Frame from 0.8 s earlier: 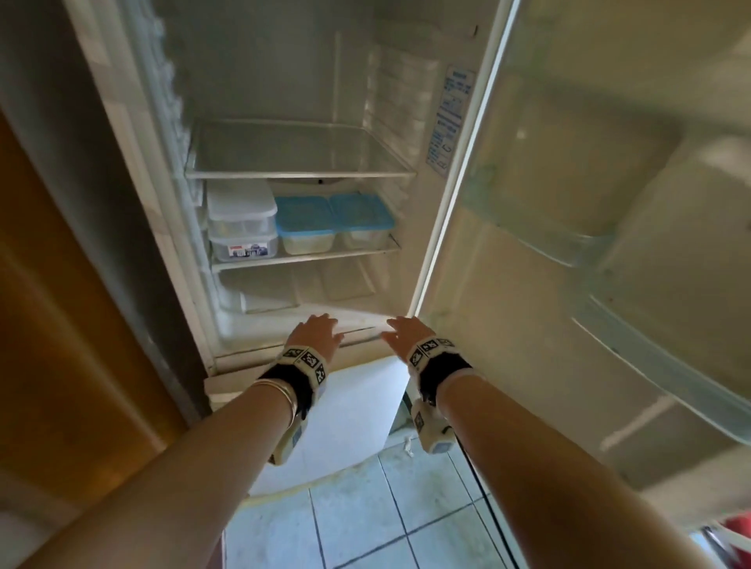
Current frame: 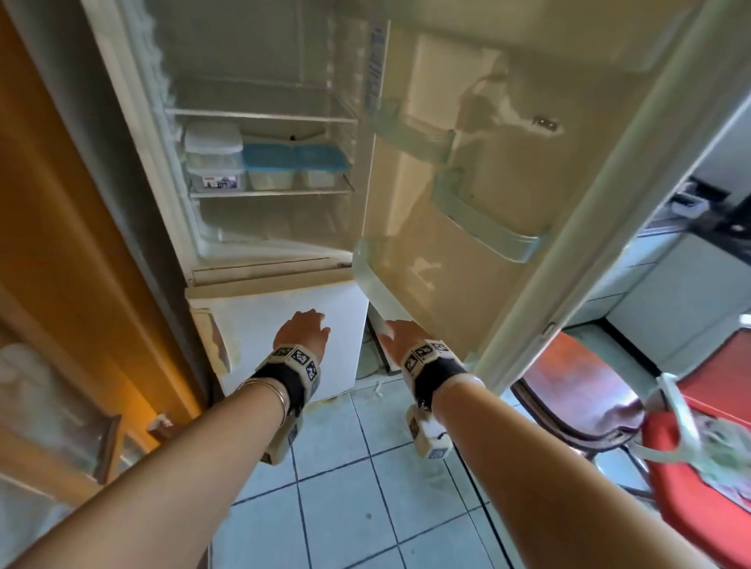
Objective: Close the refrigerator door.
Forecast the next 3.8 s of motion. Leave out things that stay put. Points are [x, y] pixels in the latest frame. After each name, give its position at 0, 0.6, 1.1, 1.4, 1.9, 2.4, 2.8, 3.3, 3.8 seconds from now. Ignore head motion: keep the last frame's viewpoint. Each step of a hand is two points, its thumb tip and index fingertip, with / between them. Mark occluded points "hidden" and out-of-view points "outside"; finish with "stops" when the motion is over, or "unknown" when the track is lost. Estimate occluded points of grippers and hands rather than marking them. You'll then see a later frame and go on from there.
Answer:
white upper refrigerator door: [499, 176] [499, 176] [494, 171] [465, 178] [350, 164] [284, 107] [270, 99] [257, 86] [257, 86]
left hand: [325, 322]/[320, 309] [340, 329]/[336, 312] [330, 322]/[326, 304] [313, 326]/[311, 308] [209, 338]/[208, 316] [128, 300]/[123, 283] [143, 206]/[128, 197] [146, 155]/[97, 110] [149, 148]/[101, 99]
right hand: [383, 333]/[388, 326] [543, 347]/[540, 334] [539, 294]/[595, 288] [488, 307]/[529, 294] [299, 307]/[356, 271] [180, 254]/[217, 226] [177, 208]/[195, 187] [208, 176]/[219, 153] [219, 170]/[229, 153]

